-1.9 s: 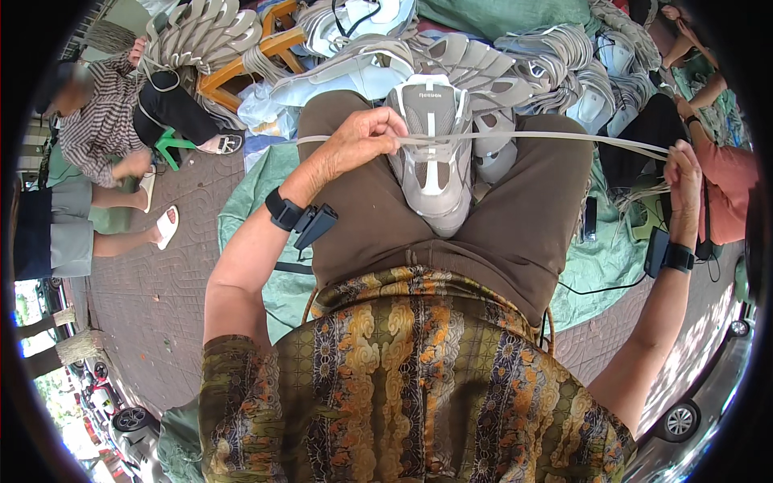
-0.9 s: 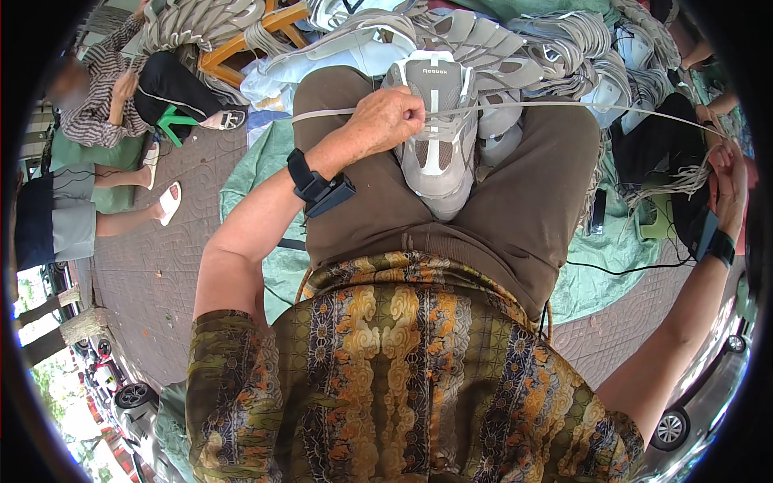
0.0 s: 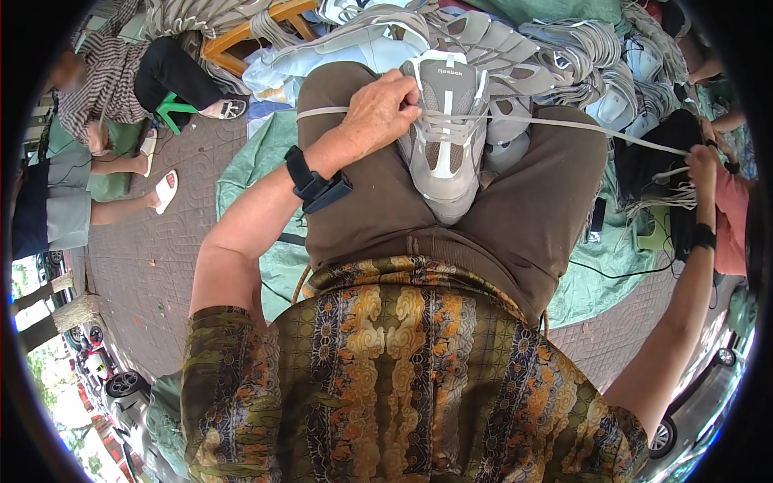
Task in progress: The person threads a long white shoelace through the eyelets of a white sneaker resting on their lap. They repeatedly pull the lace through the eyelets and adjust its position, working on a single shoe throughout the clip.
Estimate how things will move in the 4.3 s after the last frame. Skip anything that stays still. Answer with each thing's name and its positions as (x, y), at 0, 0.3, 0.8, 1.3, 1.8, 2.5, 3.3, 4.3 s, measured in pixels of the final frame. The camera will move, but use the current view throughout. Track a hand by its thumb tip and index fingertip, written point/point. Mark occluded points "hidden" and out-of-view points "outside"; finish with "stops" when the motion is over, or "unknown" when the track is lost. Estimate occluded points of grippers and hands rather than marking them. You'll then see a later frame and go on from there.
left hand: (416, 108)/(411, 98) (397, 115)/(393, 107) (404, 113)/(403, 104) (388, 102)/(391, 101) (362, 94)/(361, 93) (314, 99)/(309, 98) (223, 100)/(219, 98) (153, 204)/(154, 200)
right hand: (692, 152)/(690, 152) (590, 117)/(586, 109) (465, 127)/(462, 113) (466, 128)/(471, 129) (503, 132)/(498, 110) (530, 130)/(528, 126) (679, 209)/(682, 212) (705, 274)/(705, 266)

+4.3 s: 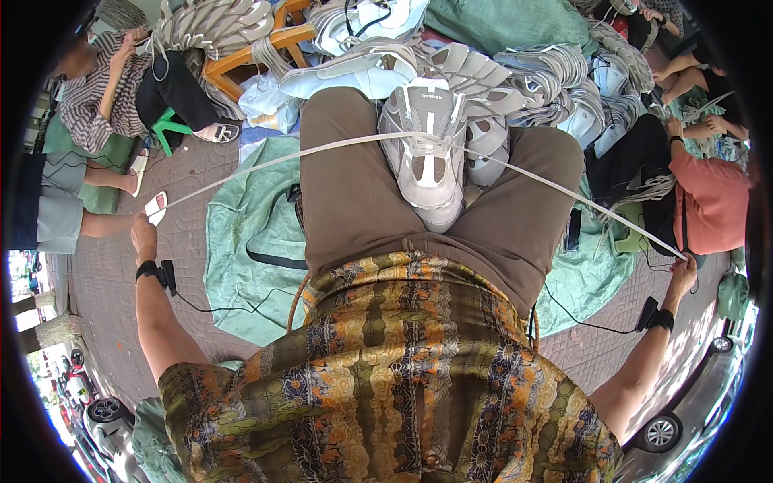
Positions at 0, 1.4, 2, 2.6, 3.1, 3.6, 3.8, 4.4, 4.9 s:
long pale flat shoelace: (430, 141) (429, 145) (429, 145) (423, 153) (422, 154) (418, 152) (417, 152) (418, 152) (411, 149)
left hand: (145, 220)/(146, 217) (392, 128)/(400, 123) (391, 130)/(400, 125) (385, 141)/(407, 118) (392, 133)/(398, 124) (395, 137)/(404, 132) (389, 137)/(391, 135) (397, 136)/(393, 130) (393, 132)/(388, 129)
right hand: (684, 257)/(683, 251) (464, 135)/(463, 127) (458, 138)/(457, 129) (446, 141)/(435, 124) (433, 141)/(435, 138) (427, 138)/(429, 135) (432, 139)/(434, 138) (427, 137)/(425, 132) (425, 139)/(426, 132)

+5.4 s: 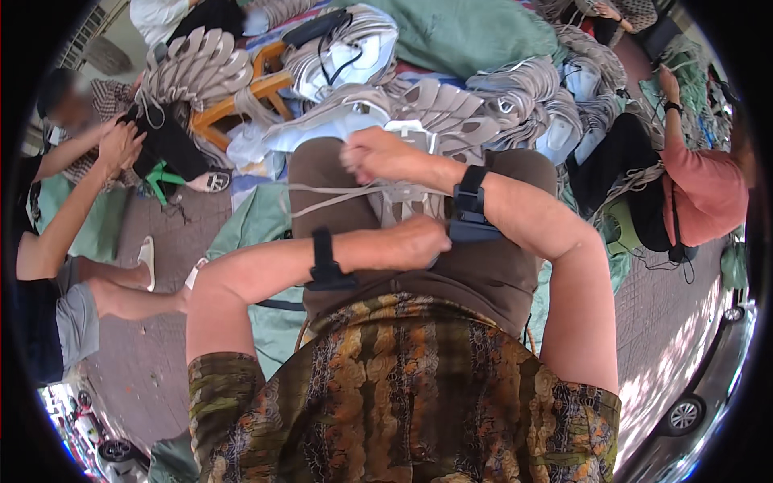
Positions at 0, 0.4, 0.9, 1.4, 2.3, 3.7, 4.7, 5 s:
long pale flat shoelace: (393, 190) (384, 192) (404, 183) (407, 183) (404, 179) (402, 177) (405, 175) (410, 171)
left hand: (438, 243)/(436, 241) (478, 342)/(469, 335) (410, 126)/(413, 110) (378, 175)/(377, 175) (219, 178)/(218, 180) (225, 208)/(226, 212) (377, 193)/(373, 183) (391, 188)/(384, 179)
right hand: (348, 155)/(349, 167) (331, 151)/(327, 154) (443, 199)/(444, 189) (454, 191)/(456, 193) (441, 181)/(439, 176) (439, 163)/(436, 158) (427, 169)/(428, 161) (433, 158)/(431, 153)

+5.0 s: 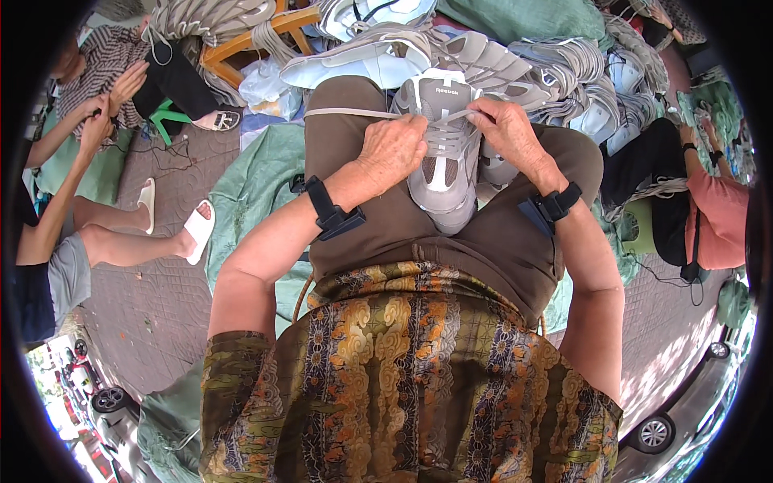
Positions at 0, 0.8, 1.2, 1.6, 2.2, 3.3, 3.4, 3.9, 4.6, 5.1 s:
long pale flat shoelace: (444, 128) (444, 129) (444, 130) (443, 128) (443, 129) (443, 130) (444, 130) (453, 132) (436, 138) (433, 141)
left hand: (421, 142)/(414, 132) (408, 133)/(416, 122) (417, 134)/(421, 127) (418, 128)/(420, 119) (410, 117)/(417, 103) (235, 120)/(235, 117) (216, 131)/(215, 128) (189, 163)/(191, 169) (173, 206)/(172, 205) (183, 210)/(183, 207)
right hand: (472, 118)/(470, 113) (529, 122)/(525, 119) (605, 141)/(603, 138) (636, 135)/(636, 133) (626, 147)/(624, 144) (507, 152)/(501, 135) (515, 149)/(508, 135) (647, 169)/(648, 147) (684, 226)/(690, 221) (681, 209)/(679, 202)

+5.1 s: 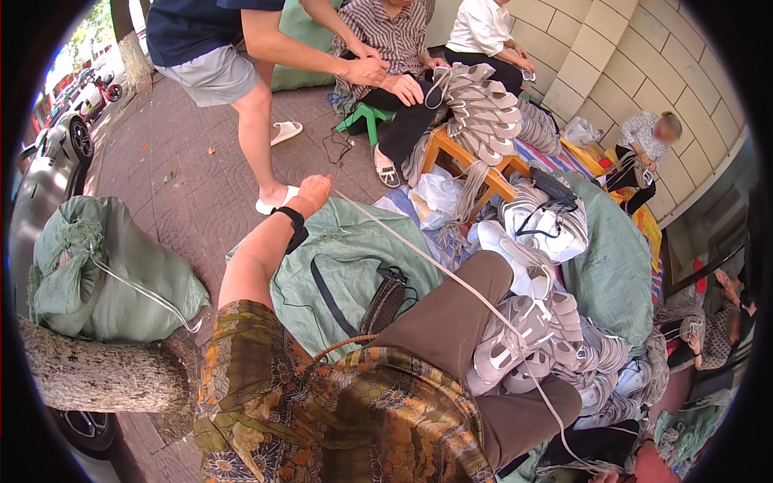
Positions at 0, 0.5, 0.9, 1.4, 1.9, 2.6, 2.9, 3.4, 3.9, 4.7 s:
left hand: (324, 186)/(325, 185) (330, 215)/(335, 210) (482, 262)/(485, 260) (502, 311)/(509, 312) (506, 313)/(509, 312) (505, 313)/(508, 312) (506, 315)/(508, 313) (510, 318)/(521, 316) (514, 326)/(516, 324) (512, 333)/(513, 327)
right hand: (607, 472)/(608, 468) (569, 414)/(570, 411) (539, 371)/(540, 367) (531, 351)/(533, 352) (534, 353)/(537, 351) (536, 353)/(539, 346) (530, 353)/(533, 345) (529, 352)/(534, 344) (538, 356)/(538, 340) (536, 354)/(532, 348)

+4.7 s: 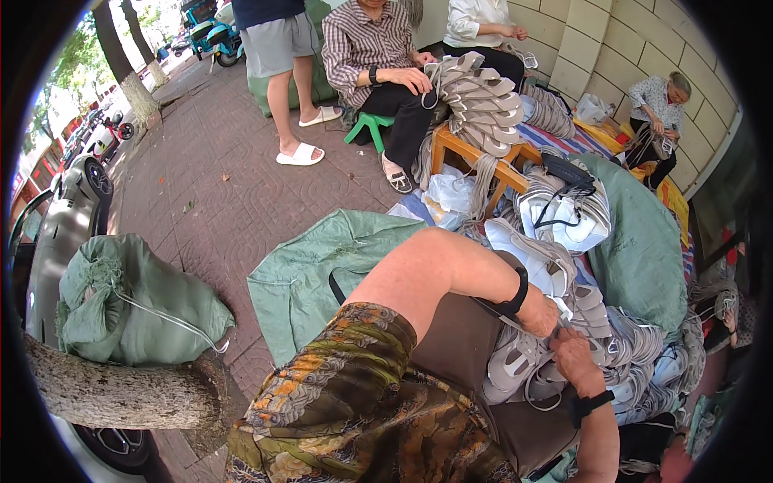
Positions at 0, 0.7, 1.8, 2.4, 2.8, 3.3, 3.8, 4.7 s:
long pale flat shoelace: (537, 350) (536, 349) (531, 343) (559, 377) (538, 347) (529, 344) stops
grey and white sneaker: (524, 353) (523, 352) (519, 351) (547, 376) (547, 376) (541, 354) (541, 353) (531, 352)
left hand: (534, 332)/(536, 326) (539, 333)/(539, 329) (532, 325)/(535, 322) outside (566, 304)/(571, 299) (530, 329)/(532, 328) (532, 268)/(531, 267) (510, 238)/(512, 237)
right hand: (560, 354)/(555, 348) (553, 344)/(555, 336) (556, 320)/(552, 327) (525, 306)/(519, 314) (568, 370)/(564, 375) (530, 365)/(536, 360) (542, 376)/(543, 374) (529, 384)/(531, 377)

